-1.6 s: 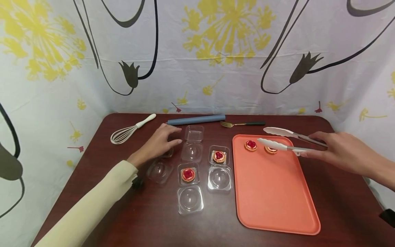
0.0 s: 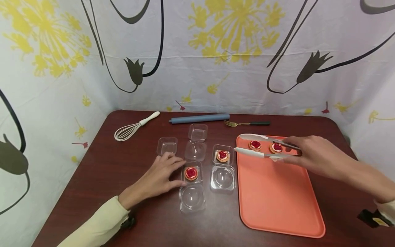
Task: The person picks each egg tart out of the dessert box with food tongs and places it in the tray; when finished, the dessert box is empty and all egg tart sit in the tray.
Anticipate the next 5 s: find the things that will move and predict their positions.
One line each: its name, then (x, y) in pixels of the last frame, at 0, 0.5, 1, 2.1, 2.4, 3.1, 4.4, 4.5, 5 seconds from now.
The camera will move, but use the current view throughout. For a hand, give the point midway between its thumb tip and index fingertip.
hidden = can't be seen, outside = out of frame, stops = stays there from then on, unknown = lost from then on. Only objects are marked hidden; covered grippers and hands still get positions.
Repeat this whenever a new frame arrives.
white-tipped metal tongs: (270, 148) (249, 157) (232, 164) (215, 165) (214, 165) (215, 166) (247, 151) (250, 151) (269, 151)
egg tart with red topping: (191, 174) (191, 174) (191, 174) (191, 174) (192, 172) (193, 171) (220, 150) (224, 150) (240, 147)
right hand: (283, 152) (263, 160) (242, 168) (229, 170) (227, 170) (228, 171) (260, 155) (265, 155) (283, 154)

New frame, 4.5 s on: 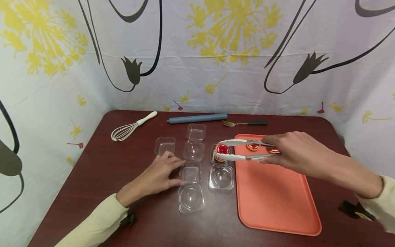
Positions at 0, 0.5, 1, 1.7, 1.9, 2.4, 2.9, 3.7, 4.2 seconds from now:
white-tipped metal tongs: (249, 150) (267, 150) (279, 154) (285, 164) (285, 164) (285, 164) (285, 163) (283, 162) (280, 161)
egg tart with red topping: (222, 150) (238, 147) (250, 150) (256, 160) stops
left hand: (188, 173) (189, 173) (189, 173) (188, 173) (188, 173) (188, 172) (188, 170) (208, 154) (217, 153)
right hand: (263, 155) (280, 153) (293, 159) (299, 168) (298, 169) (298, 169) (299, 168) (297, 167) (293, 166)

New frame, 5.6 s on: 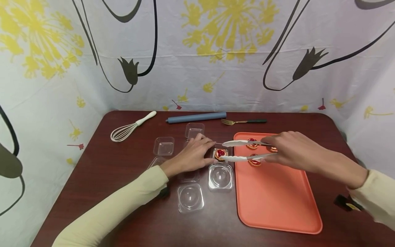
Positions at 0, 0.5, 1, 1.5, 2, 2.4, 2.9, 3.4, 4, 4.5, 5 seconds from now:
white-tipped metal tongs: (252, 150) (244, 150) (243, 150) (244, 149) (251, 148) (263, 146) (289, 147) (302, 154) (307, 167) stops
egg tart with red topping: (220, 155) (220, 155) (221, 154) (222, 152) (226, 150) (235, 146) (256, 142) (269, 148) (274, 158) stops
right hand: (263, 156) (256, 155) (255, 155) (255, 154) (263, 154) (276, 149) (302, 150) (318, 161) (324, 174) (324, 177) (324, 178)

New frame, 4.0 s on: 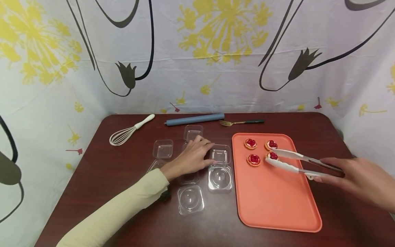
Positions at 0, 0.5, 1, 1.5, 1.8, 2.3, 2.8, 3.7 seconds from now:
white-tipped metal tongs: (304, 165) (305, 167) (304, 167) (305, 169) (310, 161) (315, 149) (327, 146) (329, 149)
left hand: (219, 153) (219, 153) (219, 153) (220, 153) (219, 153) (219, 152) (210, 148) (185, 145)
right hand: (320, 172) (321, 175) (321, 176) (322, 175) (325, 169) (329, 160) (337, 159) (337, 161)

